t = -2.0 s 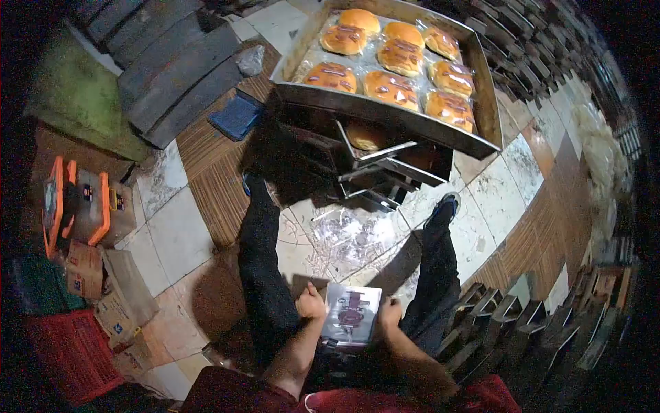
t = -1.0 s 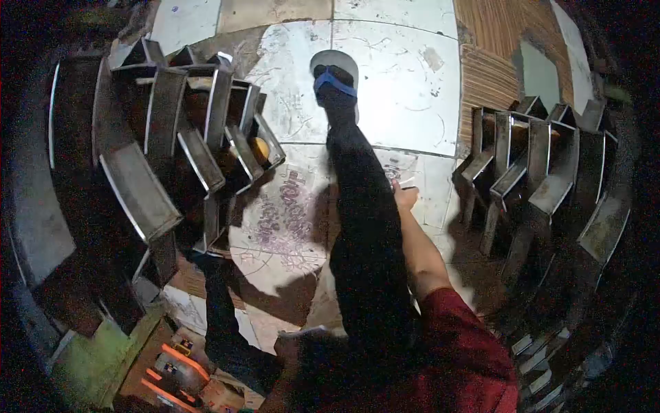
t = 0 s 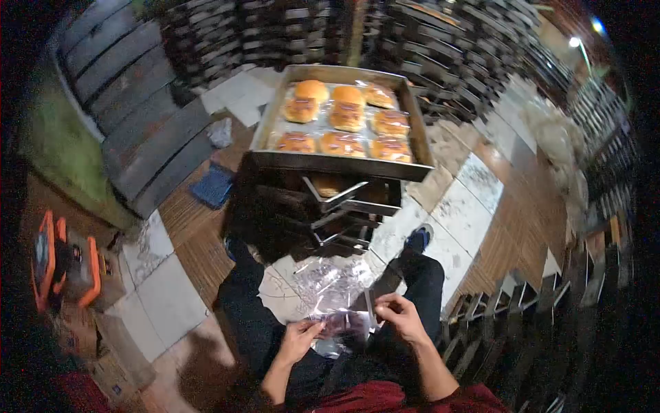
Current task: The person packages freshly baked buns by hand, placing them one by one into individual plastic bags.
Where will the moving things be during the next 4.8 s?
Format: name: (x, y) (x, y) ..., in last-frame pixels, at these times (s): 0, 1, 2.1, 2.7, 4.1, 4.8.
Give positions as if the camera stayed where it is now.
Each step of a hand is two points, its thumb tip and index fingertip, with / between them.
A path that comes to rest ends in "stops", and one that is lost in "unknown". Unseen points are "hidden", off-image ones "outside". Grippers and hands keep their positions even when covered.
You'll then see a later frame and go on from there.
round golden bun: (311, 91) (311, 91) (313, 85) (379, 253) (322, 273) (251, 259)
clear printed plastic bag: (343, 315) (302, 190) (282, 178) (337, 267) (331, 263) (268, 259)
left hand: (324, 324)/(328, 323) (238, 204)/(242, 199) (231, 188)/(242, 187) (274, 260)/(268, 249) (340, 321)/(281, 271) (198, 274)/(222, 241)
right hand: (381, 308)/(378, 303) (251, 141)/(249, 139) (305, 72)/(311, 74) (390, 249)/(381, 237) (317, 310)/(315, 270) (294, 304)/(293, 296)

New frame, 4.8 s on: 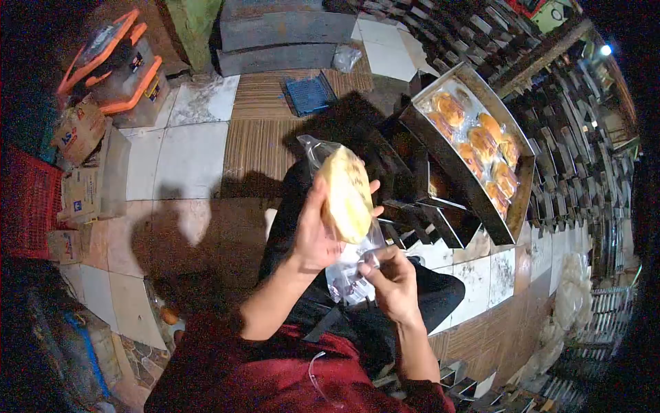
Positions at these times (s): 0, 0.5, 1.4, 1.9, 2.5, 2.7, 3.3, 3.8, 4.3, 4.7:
round golden bun: (348, 194) (323, 188) (376, 271) (330, 267) (317, 233) (313, 264) (490, 80) (470, 88) stops
clear printed plastic bag: (343, 201) (319, 191) (379, 266) (336, 266) (318, 235) (310, 266) (487, 80) (470, 88) stops
stack of printed plastic bags: (351, 284) (351, 284) (351, 284) (351, 284) (351, 284) (351, 284) (351, 284) (357, 264) (340, 288) (341, 286)
left hand: (308, 172)/(350, 159) (294, 170)/(335, 155) (346, 375)/(368, 380) (330, 243)/(326, 237) (304, 237)/(304, 243) (300, 261)/(305, 263) (318, 258)/(318, 246) (360, 277)/(356, 267) (345, 268)/(347, 260) (345, 258)/(344, 251)
right hand: (364, 269)/(369, 261) (360, 335)/(360, 323) (391, 266)/(393, 240) (368, 254)/(365, 258) (369, 251)/(363, 264) (346, 284)/(362, 268) (459, 224)/(468, 213) (364, 285)/(364, 278) (371, 285)/(372, 277) (364, 293)/(363, 283)

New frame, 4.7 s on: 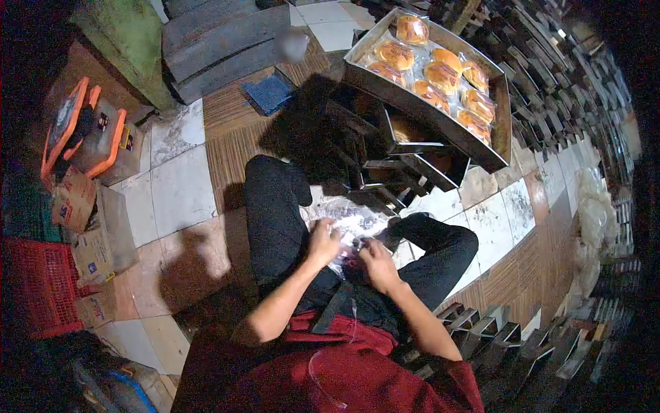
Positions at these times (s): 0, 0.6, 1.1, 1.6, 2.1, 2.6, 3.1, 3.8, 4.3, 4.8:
round golden bun: (411, 29) (411, 29) (411, 29) (404, 24) (409, 43) stops
round golden bun: (445, 60) (445, 60) (445, 60) (446, 61) (447, 62) (471, 75) (450, 207) (413, 221) (314, 185) (303, 163)
clear printed plastic bag: (411, 29) (411, 29) (411, 29) (405, 24) (409, 43) stops
clear printed plastic bag: (351, 243) (365, 198) (367, 180) (315, 125) (315, 132) (362, 162) (397, 195) (400, 201) (323, 197) (312, 179)
left hand: (337, 231)/(334, 226) (342, 213)/(344, 204) (327, 180)/(325, 182) (294, 139)/(293, 138) (296, 148)/(296, 145) (330, 159)/(330, 153) (349, 172)/(342, 149) (417, 219)/(392, 161) (280, 162)/(318, 159) (249, 143)/(302, 125)
right hand: (367, 261)/(363, 252) (364, 264)/(368, 250) (416, 126)/(426, 135) (396, 25)/(425, 13) (437, 44)/(445, 50) (481, 60)/(475, 60) (477, 208)/(467, 193) (398, 263)/(405, 217) (341, 290)/(335, 256) (352, 249)/(354, 240)

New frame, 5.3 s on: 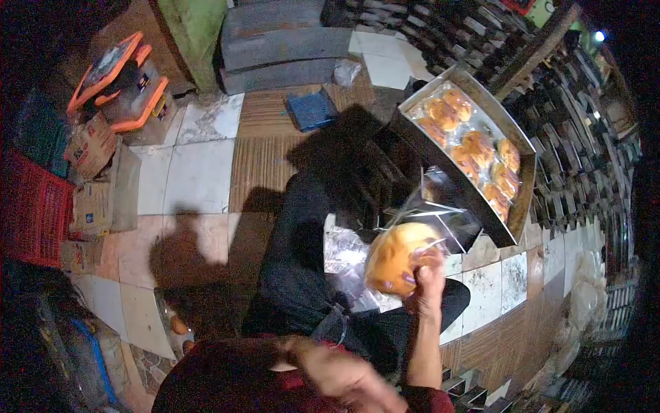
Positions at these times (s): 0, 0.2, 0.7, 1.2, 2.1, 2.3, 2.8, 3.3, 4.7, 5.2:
round golden bun: (402, 258) (299, 275) (327, 288) (340, 225) (500, 112) (500, 112) (494, 117) (523, 125) hidden hidden
clear printed plastic bag: (412, 246) (306, 275) (335, 292) (343, 226) (500, 112) (500, 112) (494, 117) (523, 125) hidden hidden
stack of printed plastic bags: (359, 289) (359, 289) (359, 289) (359, 289) hidden hidden hidden (345, 259) hidden hidden
left hand: (360, 398)/(402, 390) (273, 300)/(304, 297) (299, 264)/(299, 259) (305, 231)/(306, 231) (451, 336)/(488, 330) unknown
right hand: (407, 270)/(419, 232) (329, 272)/(334, 258) (365, 280)/(363, 281) (378, 239)/(371, 255) (501, 194)/(493, 193) (509, 216)/(476, 213) (503, 206)/(489, 201) (494, 253)/(486, 249) unknown

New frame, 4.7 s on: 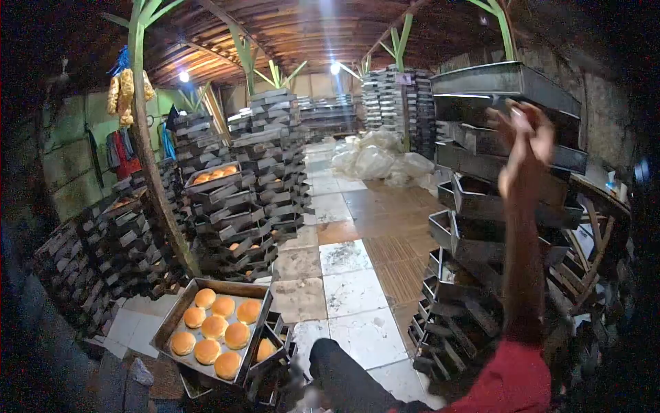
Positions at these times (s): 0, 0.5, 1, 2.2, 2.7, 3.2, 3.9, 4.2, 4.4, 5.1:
round golden bun: (183, 343) (183, 343) (183, 343) (183, 343) (183, 343) (183, 343) (224, 362) (236, 394) (258, 405) outside
clear printed plastic bag: hidden hidden hidden outside (293, 402) (289, 409) (257, 410) (269, 412) (280, 412) outside

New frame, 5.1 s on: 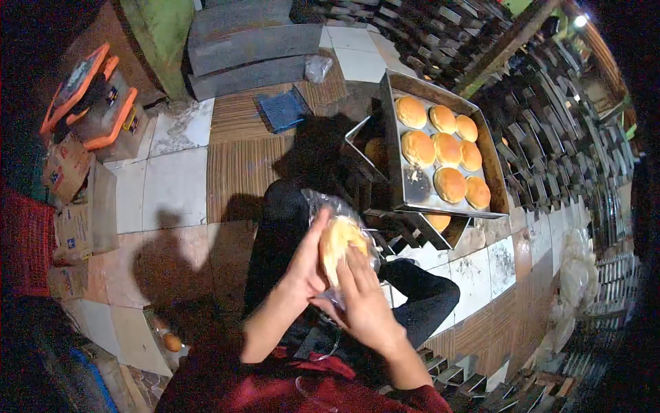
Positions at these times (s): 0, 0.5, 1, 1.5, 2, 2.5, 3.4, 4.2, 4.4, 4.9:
round golden bun: (342, 251) (320, 213) (304, 200) (302, 293) (309, 294) (307, 265) (421, 184) stops
clear printed plastic bag: (340, 246) (328, 221) (312, 210) (301, 281) (325, 292) (309, 267) (423, 184) stops
clear printed plastic bag: hidden hidden hidden hidden hidden hidden hidden (343, 292) (346, 282) (411, 274)
stack of printed plastic bags: (345, 287) (345, 287) (345, 287) (345, 287) (345, 287) (345, 287) (350, 284) (339, 305) (339, 307) (341, 300)
left hand: (319, 214)/(347, 219) (279, 192)/(322, 186) (262, 184)/(305, 180) (239, 271)/(256, 273) (309, 303)/(304, 300) (279, 273)/(280, 285) (290, 272)/(291, 266) (342, 271)/(337, 264) (347, 261)/(345, 261) (358, 250)/(361, 261)
right hand: (321, 307)/(340, 260) (342, 299)/(343, 287) (337, 398)/(331, 384) (309, 289)/(315, 281) (339, 297)/(340, 299) (342, 284)/(343, 286) (375, 275)/(383, 267) (357, 304)/(354, 288) (353, 303)/(350, 293) (447, 284)/(444, 283)

